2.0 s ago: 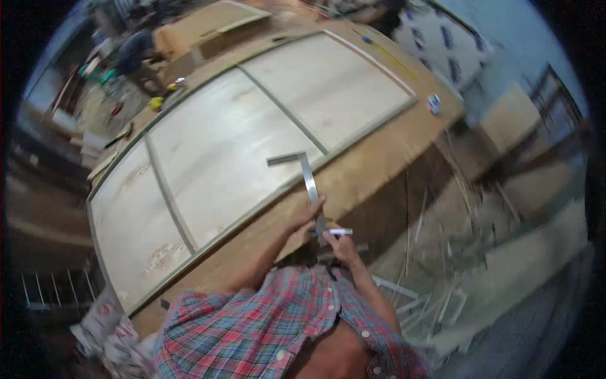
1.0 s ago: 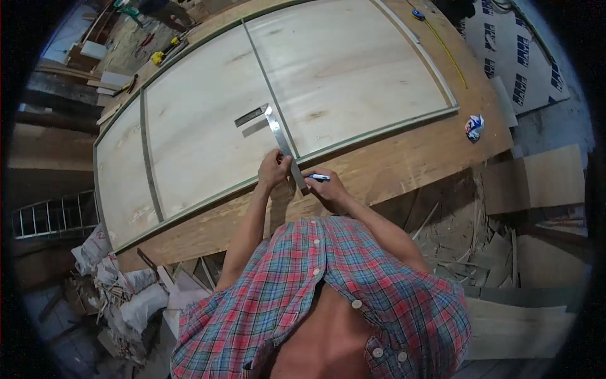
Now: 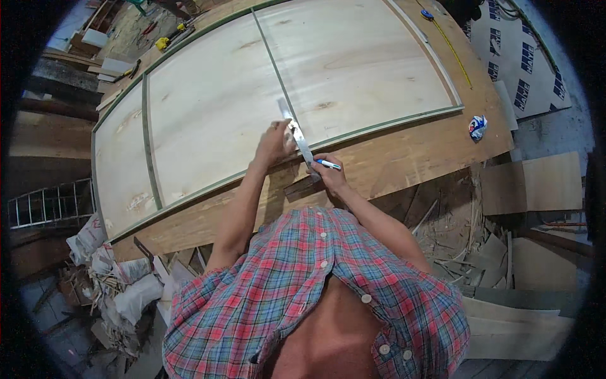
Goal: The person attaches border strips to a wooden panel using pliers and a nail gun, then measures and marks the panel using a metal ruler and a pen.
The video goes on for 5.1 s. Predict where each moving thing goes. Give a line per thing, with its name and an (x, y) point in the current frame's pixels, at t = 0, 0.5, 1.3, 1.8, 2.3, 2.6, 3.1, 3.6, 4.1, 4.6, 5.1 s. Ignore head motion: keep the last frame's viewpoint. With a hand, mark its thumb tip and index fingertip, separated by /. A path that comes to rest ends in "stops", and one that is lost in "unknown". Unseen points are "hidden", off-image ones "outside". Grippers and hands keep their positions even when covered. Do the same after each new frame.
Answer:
metal try square: (303, 147) (304, 134) (297, 133) (290, 132) (295, 126) stops
blue and white pen: (328, 164) (326, 155) (322, 156) (339, 156) (332, 150) (324, 144) (321, 143) (317, 142) (334, 126) (353, 127) (357, 139)
left hand: (295, 142)/(290, 121) (296, 181)/(303, 148) (303, 179)/(300, 156) (297, 176)/(303, 156) (302, 168)/(306, 152) stops
right hand: (311, 162)/(312, 159) (306, 155)/(308, 157) (304, 156)/(303, 160) (332, 153)/(325, 152) (323, 149)/(319, 143) (314, 144)/(310, 142) (313, 145)/(310, 144) (314, 150)/(308, 142) (327, 134)/(324, 131) (356, 123)/(348, 122) (359, 124)/(349, 133)

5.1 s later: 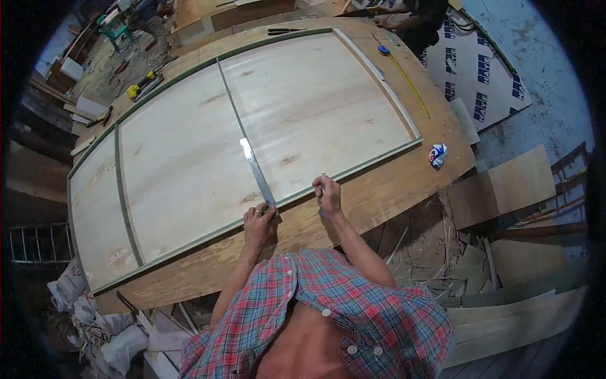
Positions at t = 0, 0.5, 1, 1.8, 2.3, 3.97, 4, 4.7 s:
metal try square: (261, 181) (260, 180) (260, 179) (261, 179) (261, 180) (234, 226) (234, 226) (160, 275)
blue and white pen: (322, 190) (317, 199) (291, 196) (287, 207) (289, 204) (306, 224) (305, 225) (278, 237)
left hand: (274, 222)/(274, 208) (274, 222)/(274, 208) (273, 223)/(275, 207) (276, 223)/(275, 207) (273, 223)/(275, 207) (250, 266)/(239, 249) (250, 268)/(240, 251) (168, 304)/(162, 285)
right hand: (323, 176)/(314, 185) (313, 180)/(306, 184) (290, 192)/(287, 197) (283, 207)/(282, 207) (283, 204)/(282, 203) (302, 225)/(298, 217) (302, 225)/(298, 217) (268, 234)/(275, 224)

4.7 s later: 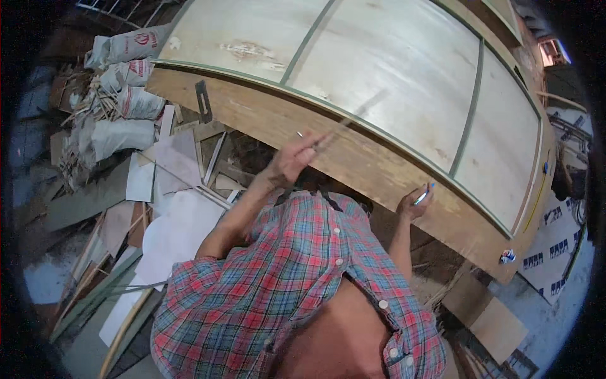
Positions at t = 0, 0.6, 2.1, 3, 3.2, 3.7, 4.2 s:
metal try square: (343, 124) (287, 66) (291, 62) (295, 60) stops
blue and white pen: (423, 195) (418, 201) (296, 98) stops
left hand: (315, 157)/(326, 132) (270, 102)/(279, 90) (273, 104)/(283, 84) stops
right hand: (423, 187)/(429, 184) (419, 193)/(423, 192) (290, 93)/(298, 84) (284, 94)/(299, 83) (283, 94)/(298, 83) (285, 93)/(299, 83) (289, 90)/(294, 85)

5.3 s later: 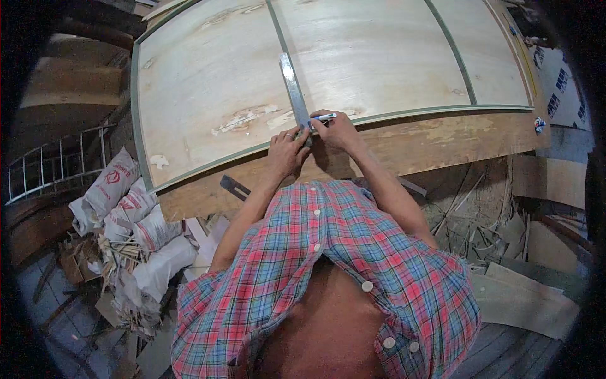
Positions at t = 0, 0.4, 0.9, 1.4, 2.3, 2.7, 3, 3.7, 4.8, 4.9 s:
metal try square: (296, 99) (298, 98) (297, 98) (298, 99) (297, 101) (292, 118) (366, 121) (496, 123) (499, 101) (500, 101)
blue and white pen: (323, 117) (327, 123) (327, 122) (326, 122) (355, 130) (374, 164) (375, 163) (471, 140) (465, 124) (466, 123)
left hand: (306, 151)/(307, 130) (309, 150)/(309, 129) (308, 151)/(308, 130) (308, 151)/(308, 129) (306, 147)/(304, 126) (308, 159)/(302, 140) (361, 183)/(369, 168) (490, 122)/(492, 117) (500, 92)/(496, 88) (501, 92)/(497, 88)
right hand: (313, 122)/(312, 118) (316, 125)/(316, 120) (315, 123)/(314, 118) (316, 123)/(316, 119) (343, 129)/(340, 122) (360, 160)/(357, 153) (367, 156)/(357, 160) (471, 132)/(469, 126) (467, 118)/(461, 112) (468, 117)/(461, 111)

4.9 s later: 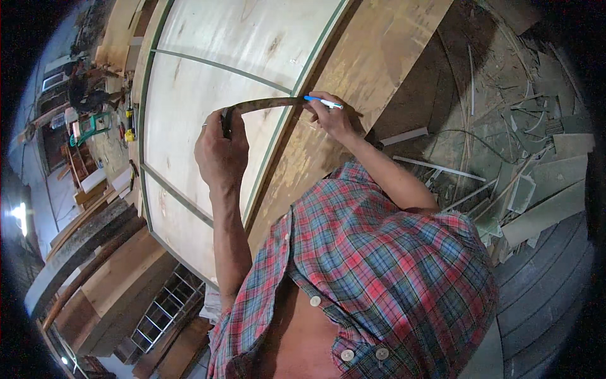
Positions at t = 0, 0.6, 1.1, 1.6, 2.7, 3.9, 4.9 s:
metal try square: (259, 104) (258, 101) (257, 99) (257, 97) (256, 98) (220, 242) (217, 276)
blue and white pen: (324, 102) (325, 99) (323, 99) (325, 100) (323, 101) (326, 135) (258, 237)
left hand: (235, 112)/(230, 114) (238, 109)/(232, 113) (238, 106)/(232, 110) (237, 101)/(230, 108) (239, 102)/(232, 108) (213, 261)/(212, 258) (216, 279)/(214, 277)
right hand: (313, 100)/(308, 94) (315, 94)/(308, 94) (315, 94)/(309, 94) (317, 96)/(310, 96) (316, 97)/(309, 97) (313, 136)/(308, 130) (254, 242)/(250, 235)

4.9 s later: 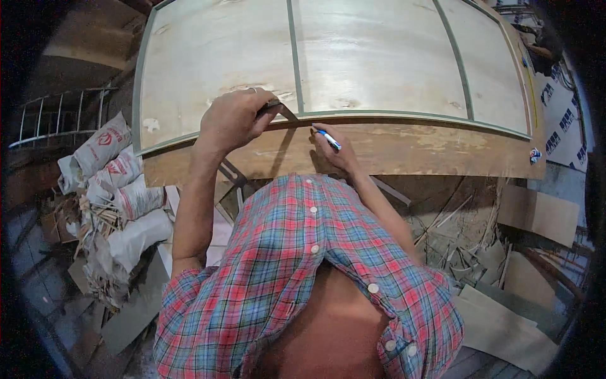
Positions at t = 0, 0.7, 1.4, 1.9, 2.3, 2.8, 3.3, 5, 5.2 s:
metal try square: (283, 110) (289, 106) (294, 104) (296, 103) (297, 102) (294, 102) (299, 103) (293, 102) (293, 102)
blue and white pen: (329, 138) (316, 140) (316, 140) (316, 141) (316, 142) (333, 146) (313, 141) (363, 138) (363, 140)
left hand: (273, 111)/(271, 106) (277, 106)/(276, 102) (286, 103)/(283, 96) (291, 99)/(283, 96) (292, 99)/(285, 97) (286, 99)/(283, 93) (292, 98)/(289, 93) (285, 99)/(279, 94) (283, 98)/(277, 93)
right hand: (317, 136)/(316, 126) (308, 138)/(307, 125) (309, 138)/(306, 126) (309, 140)/(306, 127) (308, 140)/(305, 127) (323, 145)/(320, 134) (307, 141)/(304, 129) (371, 124)/(355, 134) (371, 127)/(357, 137)

